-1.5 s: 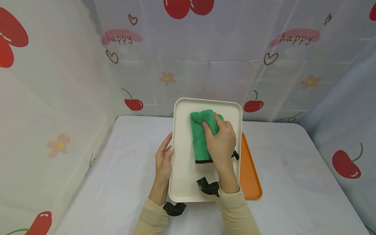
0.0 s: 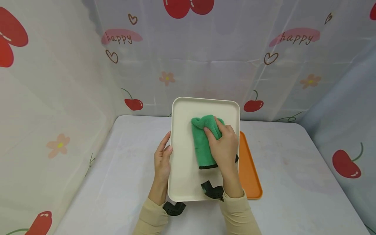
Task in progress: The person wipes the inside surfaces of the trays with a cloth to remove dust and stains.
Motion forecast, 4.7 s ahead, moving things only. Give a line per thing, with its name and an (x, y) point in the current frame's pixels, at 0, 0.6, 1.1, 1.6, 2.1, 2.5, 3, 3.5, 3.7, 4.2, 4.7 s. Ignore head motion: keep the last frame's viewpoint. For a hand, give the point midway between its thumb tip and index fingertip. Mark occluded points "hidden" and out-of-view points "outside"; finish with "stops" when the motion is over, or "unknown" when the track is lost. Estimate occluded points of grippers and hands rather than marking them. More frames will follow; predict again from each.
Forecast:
green cloth with black trim: (209, 141) (224, 140) (222, 140) (206, 143) (195, 148) (195, 148) (199, 148) (219, 147) (224, 147) (222, 147) (214, 148)
right hand: (211, 122) (229, 123) (227, 123) (209, 125) (194, 129) (194, 129) (199, 129) (223, 129) (229, 130) (228, 130) (217, 131)

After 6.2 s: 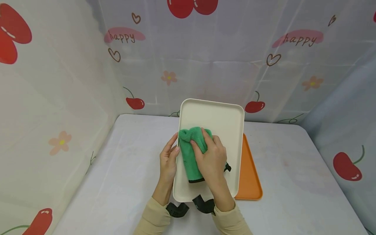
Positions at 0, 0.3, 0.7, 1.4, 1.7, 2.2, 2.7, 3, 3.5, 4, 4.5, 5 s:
green cloth with black trim: (197, 153) (205, 154) (222, 152) (221, 154) (211, 154) (196, 158) (196, 157) (197, 158) (212, 158) (224, 158) (222, 159) (211, 161)
right hand: (198, 135) (208, 134) (226, 135) (226, 137) (214, 137) (196, 138) (195, 138) (197, 139) (214, 140) (228, 141) (225, 141) (212, 143)

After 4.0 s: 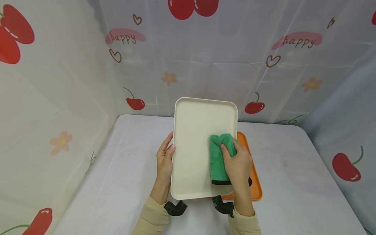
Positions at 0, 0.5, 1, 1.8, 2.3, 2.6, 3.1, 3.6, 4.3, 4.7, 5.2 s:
green cloth with black trim: (224, 159) (222, 159) (211, 161) (197, 166) (201, 166) (214, 162) (223, 161) (220, 161) (195, 169) (193, 170) (196, 171)
right hand: (228, 141) (225, 141) (212, 143) (194, 147) (200, 146) (214, 144) (226, 144) (222, 144) (194, 149) (189, 151) (192, 151)

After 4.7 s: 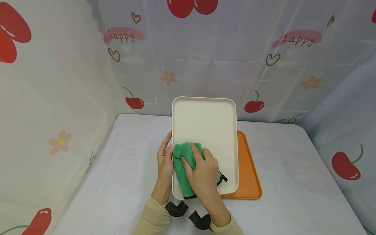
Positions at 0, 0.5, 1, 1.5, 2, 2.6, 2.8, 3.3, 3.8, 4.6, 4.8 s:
cream rectangular tray: (205, 148) (205, 147) (202, 146) (200, 145) (200, 145) (201, 145) (203, 146) (203, 146) (203, 146) (198, 144) (198, 144)
green cloth with black trim: (193, 170) (196, 170) (211, 167) (221, 165) (217, 166) (199, 170) (193, 173) (191, 174) (198, 174) (221, 170) (220, 170)
right hand: (188, 150) (192, 151) (212, 149) (223, 148) (220, 149) (200, 151) (191, 154) (187, 156) (194, 156) (221, 152) (221, 152)

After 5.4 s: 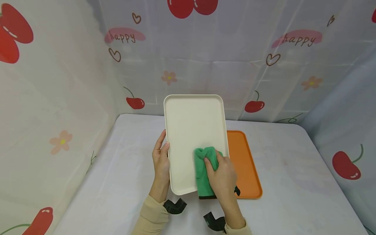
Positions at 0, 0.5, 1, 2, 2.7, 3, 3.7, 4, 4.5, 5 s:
green cloth with black trim: (210, 172) (193, 180) (193, 182) (222, 176) (218, 178) (214, 179) (198, 185) (193, 190) (197, 190) (213, 186)
right hand: (211, 155) (190, 161) (186, 164) (221, 159) (220, 161) (215, 162) (194, 167) (185, 173) (189, 173) (207, 169)

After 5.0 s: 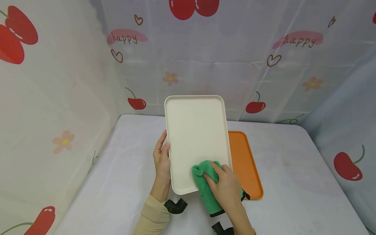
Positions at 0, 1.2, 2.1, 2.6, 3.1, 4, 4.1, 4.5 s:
green cloth with black trim: (214, 187) (209, 189) (195, 194) (199, 193) (213, 193) (239, 187) (241, 187) (262, 176)
left hand: (169, 135) (167, 135) (168, 135) (169, 135) (169, 135) (170, 135) (169, 135) (161, 134)
right hand: (208, 169) (207, 173) (184, 178) (188, 178) (204, 177) (231, 172) (234, 171) (261, 160)

